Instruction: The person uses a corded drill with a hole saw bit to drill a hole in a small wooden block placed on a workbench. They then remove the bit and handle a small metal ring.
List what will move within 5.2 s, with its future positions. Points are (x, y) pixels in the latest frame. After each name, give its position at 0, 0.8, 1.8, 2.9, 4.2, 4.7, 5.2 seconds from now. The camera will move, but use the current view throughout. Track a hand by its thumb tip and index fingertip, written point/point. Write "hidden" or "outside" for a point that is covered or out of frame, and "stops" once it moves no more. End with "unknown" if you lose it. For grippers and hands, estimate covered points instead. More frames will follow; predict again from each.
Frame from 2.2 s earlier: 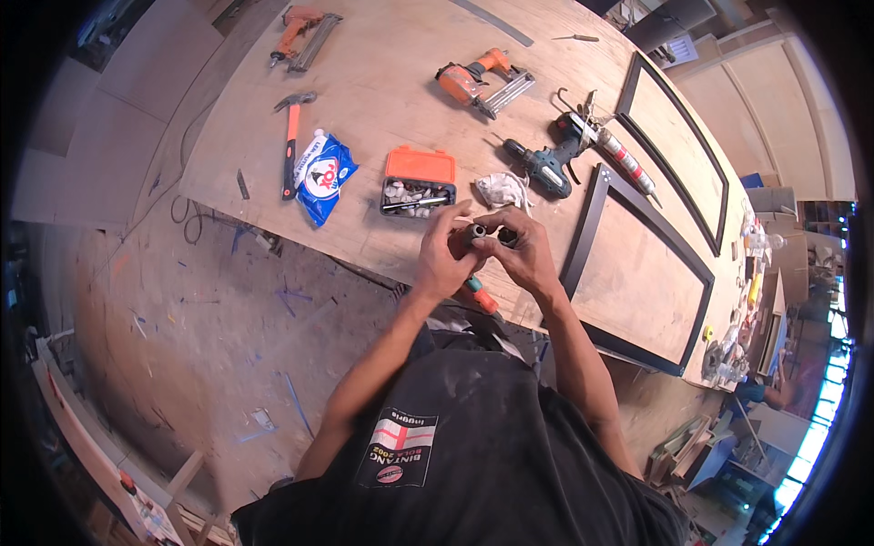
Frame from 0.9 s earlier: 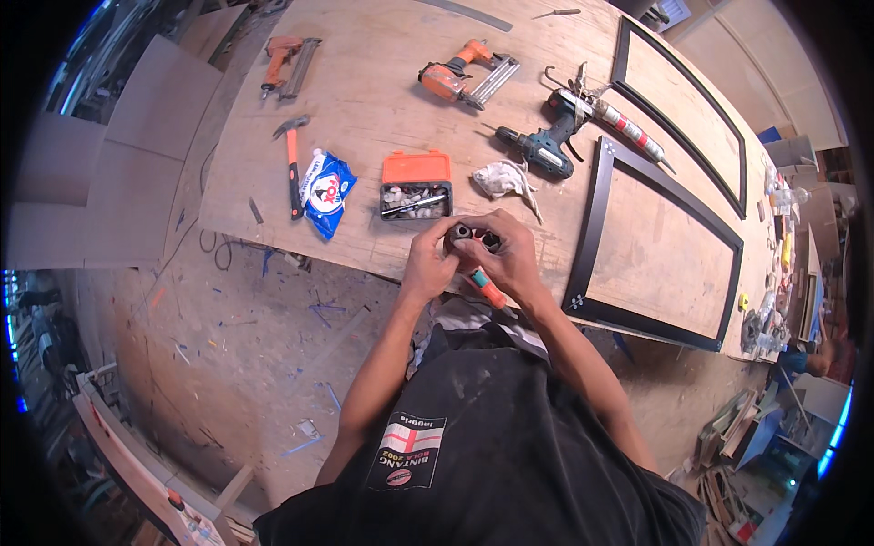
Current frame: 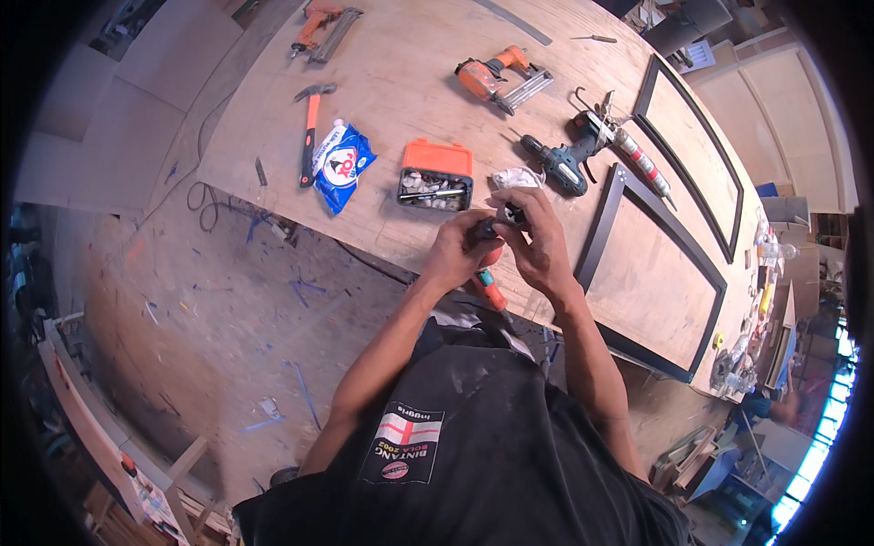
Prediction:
orange corded drill: (488, 258) (486, 254) (490, 250) (493, 238) (477, 394) (470, 402) (451, 395)
metal hole saw bit: (512, 214) (512, 221) (533, 213) (529, 193) (488, 327) (472, 340) (459, 329)
left hand: (497, 243)/(493, 217) (503, 237)/(499, 218) (502, 238)/(496, 213) (517, 237)/(505, 219) (516, 357)/(498, 366) (496, 367)/(479, 380) (479, 359)/(461, 368)
right hand: (499, 227)/(498, 196) (498, 235)/(495, 219) (533, 212)/(533, 188) (526, 232)/(567, 190) (493, 400)/(504, 382) (488, 408)/(497, 393) (471, 405)/(479, 387)

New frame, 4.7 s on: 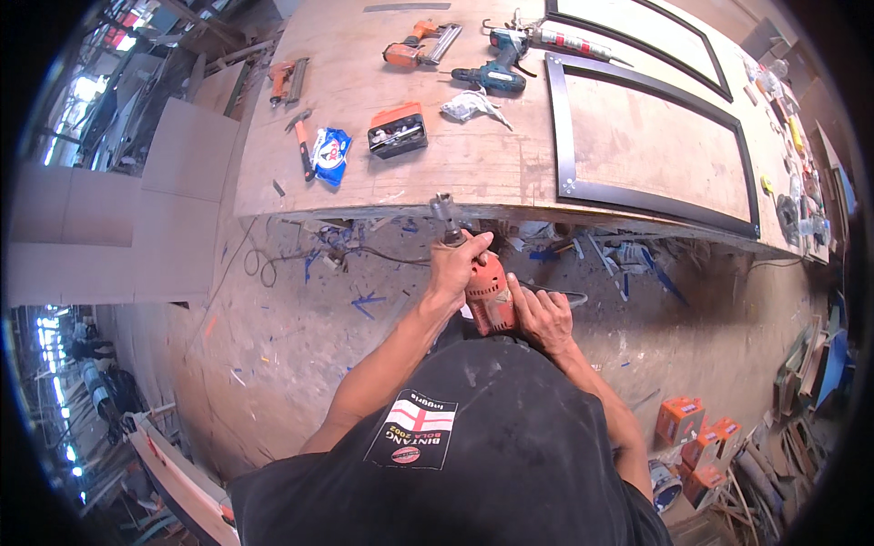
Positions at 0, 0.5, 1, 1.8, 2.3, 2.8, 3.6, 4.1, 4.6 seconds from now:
orange corded drill: (488, 291) (464, 291) (465, 289) (475, 280) (496, 170) (474, 155) (570, 116) stops
metal hole saw bit: (442, 207) (437, 208) (438, 216) (450, 209) (513, 116) (501, 110) (514, 113) stops
left hand: (488, 235)/(475, 252) (470, 234)/(459, 251) (472, 239)/(459, 253) (484, 236)/(468, 246) (515, 177)/(506, 158) (481, 162)/(474, 128) (837, 320)/(825, 334) unknown
right hand: (520, 302)/(513, 274) (504, 308)/(496, 276) (505, 311)/(493, 278) (508, 310)/(503, 275) (491, 213)/(513, 184) (578, 294)/(599, 282) (668, 370)/(666, 376) (699, 377)/(696, 384) (817, 259)/(818, 260)

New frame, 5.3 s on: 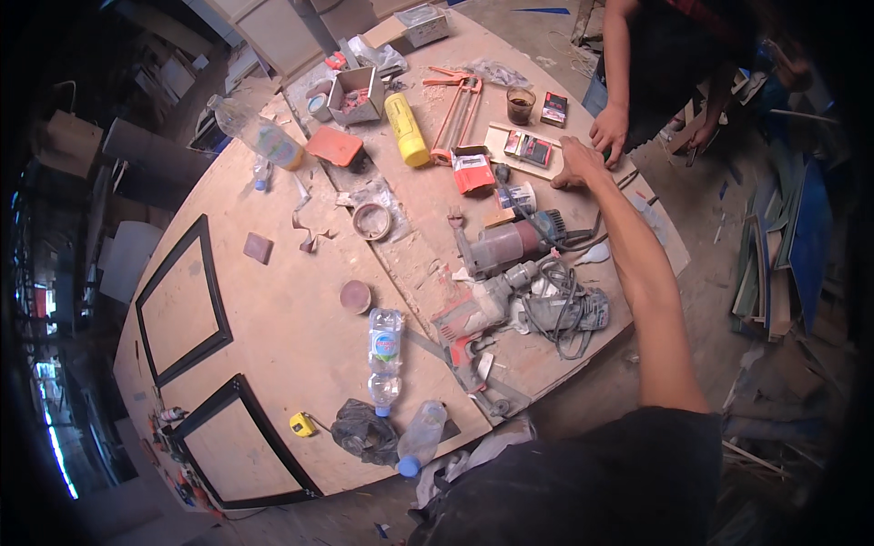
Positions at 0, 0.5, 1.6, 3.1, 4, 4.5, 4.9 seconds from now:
wooden block with a hole: (524, 152) (508, 119) outside (231, 501) stops
left hand: (402, 504)/(405, 514) (398, 509)/(401, 519) outside (240, 507)/(235, 502) (237, 504)/(234, 502) (221, 504)/(213, 499) (215, 492)/(207, 486)
right hand: (560, 185)/(564, 136) (563, 142)/(568, 105) outside (244, 499)/(243, 487) (255, 504)/(238, 496) (253, 509)/(236, 496) (261, 529)/(253, 520)

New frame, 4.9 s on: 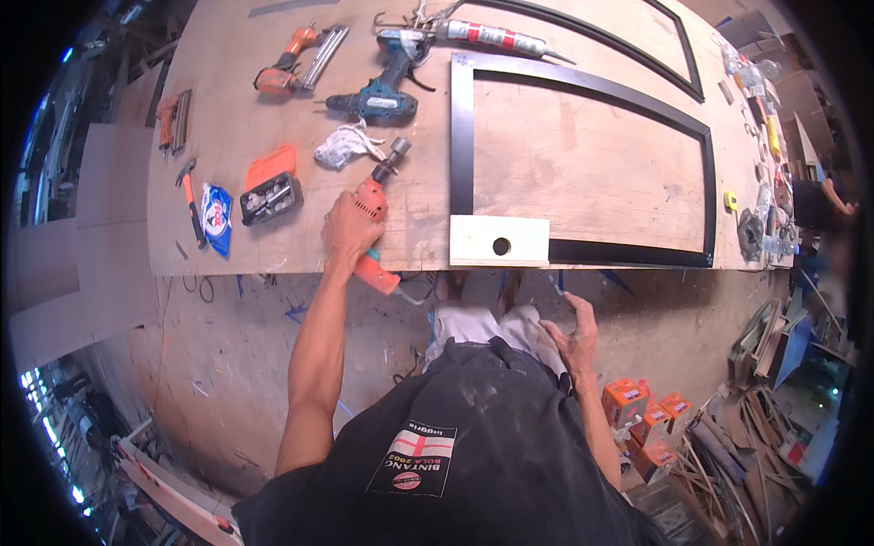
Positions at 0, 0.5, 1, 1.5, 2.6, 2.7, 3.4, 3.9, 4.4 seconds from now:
orange corded drill: (366, 216) (549, 332) (670, 406) (646, 412) (577, 301) (566, 291) (547, 276) (532, 274) (533, 271)
metal hole saw bit: (400, 147) (484, 258) (665, 327) (686, 362) (509, 256) (506, 249) (496, 241) (494, 235) (494, 233)
left hand: (381, 224)/(354, 207) (563, 350)/(561, 296) (680, 384)/(680, 369) (582, 373)/(571, 348) (497, 273)/(490, 216) (494, 271)/(492, 222) (486, 271)/(490, 230) stops
right hand: (546, 324)/(568, 295) (585, 330)/(535, 301) (665, 423)/(661, 383) (635, 435)/(629, 408) (585, 340)/(602, 285) (574, 331)/(592, 277) (557, 315)/(573, 264) (546, 318)/(556, 266) (549, 317)/(557, 263)

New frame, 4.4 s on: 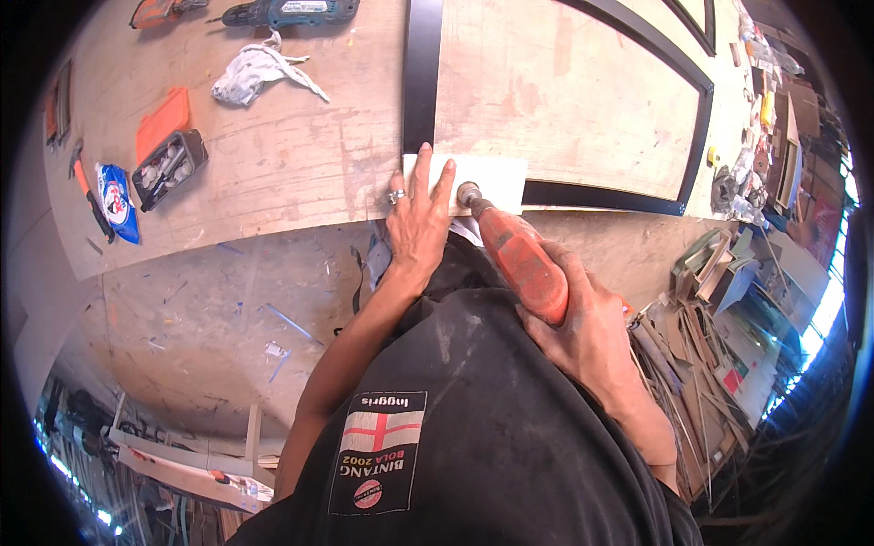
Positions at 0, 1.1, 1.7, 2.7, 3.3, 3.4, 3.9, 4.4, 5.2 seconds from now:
orange corded drill: (522, 259) (534, 262) (524, 260) (515, 259) (514, 259) (515, 259) (515, 258) (549, 258) (661, 250)
metal hole saw bit: (468, 194) (462, 206) (467, 199) (471, 192) (470, 193) (470, 193) (470, 194) (484, 195) (585, 123)
left hand: (440, 206)/(451, 164) (437, 203)/(454, 163) (434, 198)/(453, 161) (434, 203)/(450, 166) (437, 206)/(449, 166) (438, 207)/(449, 166) (435, 205)/(450, 165) (424, 206)/(460, 176) (433, 204)/(452, 147)
right hand: (534, 311)/(549, 246) (544, 304)/(559, 243) (524, 300)/(548, 243) (527, 305)/(544, 250) (529, 307)/(543, 249) (530, 307)/(543, 250) (532, 306)/(542, 249) (572, 304)/(546, 250) (652, 302)/(669, 249)

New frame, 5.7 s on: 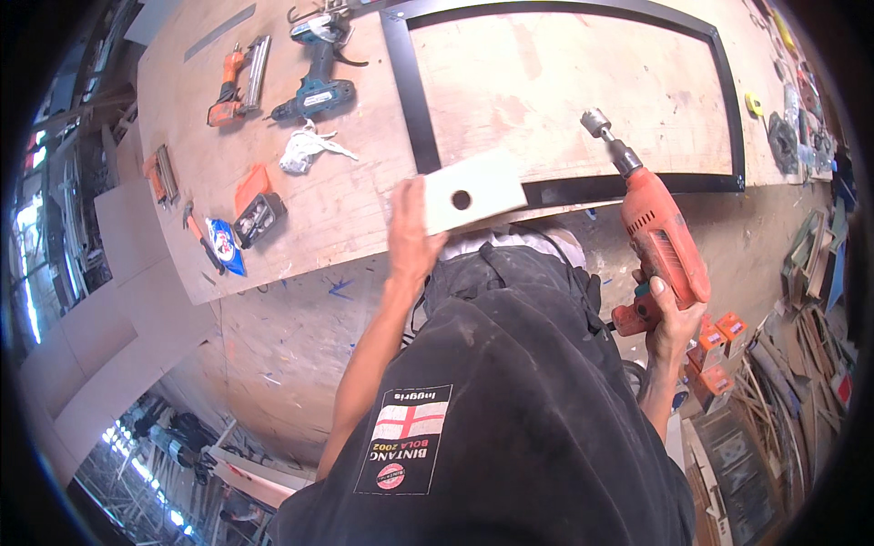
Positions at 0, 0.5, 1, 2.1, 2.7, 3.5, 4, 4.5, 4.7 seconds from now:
orange corded drill: (661, 239) (663, 237) (655, 247) (668, 241) (677, 244) (678, 245) (672, 244) (668, 240) (665, 235)
metal hole saw bit: (594, 121) (594, 119) (585, 131) (602, 139) (661, 172) (671, 186) (656, 180) (641, 173) (628, 167)
wooden block with a hole: (471, 192) (388, 155) stops
left hand: (439, 229)/(418, 178) (421, 197)/(379, 164) (487, 217)/(480, 196) (483, 206)/(479, 200) (484, 206)/(480, 201) (479, 205)/(477, 200) (473, 212)/(467, 201) (479, 206)/(477, 201) (478, 204)/(476, 200)
right hand: (656, 277)/(674, 246) (659, 274)/(676, 244) (647, 287)/(667, 254) (681, 283)/(672, 244) (696, 285)/(668, 246) (701, 269)/(667, 232) (692, 277)/(662, 242) (692, 273)/(658, 237) (690, 264)/(656, 234)

